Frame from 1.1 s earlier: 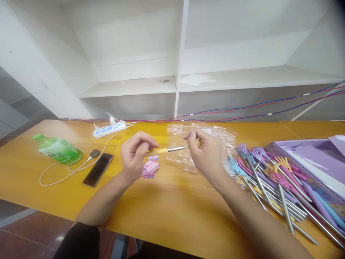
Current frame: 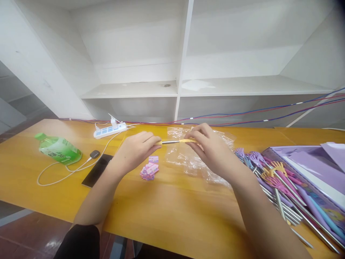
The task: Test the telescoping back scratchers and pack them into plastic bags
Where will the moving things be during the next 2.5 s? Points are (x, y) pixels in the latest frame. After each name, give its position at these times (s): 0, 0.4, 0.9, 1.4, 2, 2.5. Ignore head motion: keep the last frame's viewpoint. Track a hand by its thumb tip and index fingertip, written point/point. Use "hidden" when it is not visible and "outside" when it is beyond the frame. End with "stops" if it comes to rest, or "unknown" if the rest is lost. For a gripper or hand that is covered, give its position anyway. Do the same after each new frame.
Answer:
yellow telescoping back scratcher: (170, 142) (171, 140) (173, 138) (181, 129) stops
left hand: (159, 146)/(159, 143) (158, 141)/(161, 140) (157, 138)/(158, 138) (149, 133)/(147, 132) (148, 133)/(145, 130) (146, 131)/(145, 129)
right hand: (189, 143)/(187, 141) (187, 140)/(186, 140) (192, 137)/(194, 139) (216, 128)/(217, 128) (221, 126)/(223, 128) (222, 125)/(224, 126)

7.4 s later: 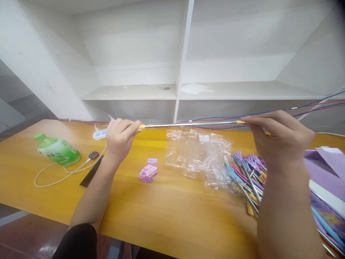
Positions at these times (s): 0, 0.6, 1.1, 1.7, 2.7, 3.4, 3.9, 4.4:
yellow telescoping back scratcher: (191, 124) (182, 127) (182, 129) (173, 140) (174, 139) (173, 137) (173, 140) (183, 131)
left hand: (140, 127)/(142, 125) (145, 129)/(146, 128) (147, 131)/(148, 131) (161, 140)/(161, 139) (162, 141)/(162, 139) (160, 144)/(159, 146) (162, 142)/(161, 142) (148, 132)/(149, 132)
right hand: (246, 120)/(242, 120) (226, 127)/(217, 127) (223, 128)/(214, 129) (195, 141)/(188, 142) (193, 141)/(189, 141) (196, 137)/(198, 136) (196, 138)/(188, 139) (224, 129)/(215, 131)

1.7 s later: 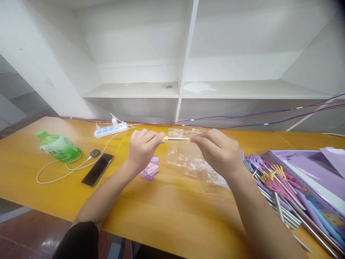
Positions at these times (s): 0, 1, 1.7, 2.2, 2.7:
yellow telescoping back scratcher: (176, 139) (176, 138) (175, 136) (176, 139) (186, 130)
left hand: (164, 138)/(163, 138) (165, 140)/(164, 137) (162, 143)/(161, 145) (164, 140)/(163, 141) (151, 130)/(151, 130)
right hand: (198, 139)/(191, 141) (196, 139)/(192, 140) (199, 136)/(201, 135) (199, 137)/(191, 137) (228, 128)/(219, 130)

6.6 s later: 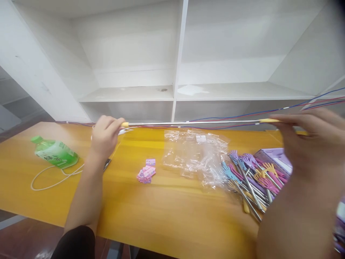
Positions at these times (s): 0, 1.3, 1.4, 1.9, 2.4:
yellow telescoping back scratcher: (195, 123) (180, 132) (180, 132) (170, 141) (169, 142)
left hand: (121, 125)/(125, 123) (146, 136)/(150, 135) (145, 136)/(150, 135) (155, 143)/(157, 142) (157, 144)/(157, 141)
right hand: (264, 120)/(265, 119) (224, 128)/(216, 129) (225, 127)/(217, 129) (187, 140)/(184, 143) (185, 141)/(185, 144)

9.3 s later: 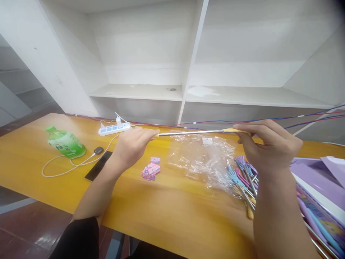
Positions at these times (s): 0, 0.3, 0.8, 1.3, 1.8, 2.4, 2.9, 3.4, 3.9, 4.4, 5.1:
yellow telescoping back scratcher: (191, 132) (195, 134) (181, 147) (181, 148) (182, 140) (182, 141) (182, 141) (183, 143) (179, 138) (195, 135) (227, 130)
clear plastic bag: hidden hidden hidden hidden hidden hidden hidden hidden (241, 158) (208, 131) (167, 117)
left hand: (150, 137)/(158, 133) (151, 138)/(159, 134) (162, 150)/(176, 144) (162, 151)/(173, 146) (170, 147)/(172, 142) (170, 147)/(173, 143) (171, 148)/(174, 142) (172, 148)/(177, 139) (172, 150)/(180, 149) (210, 156)/(205, 162) (179, 132)/(182, 134)
right hand: (241, 129)/(235, 131) (247, 129)/(241, 130) (207, 144)/(201, 147) (206, 145)/(201, 148) (210, 135)/(213, 131) (208, 157)/(217, 151) (223, 152)/(234, 143) unknown

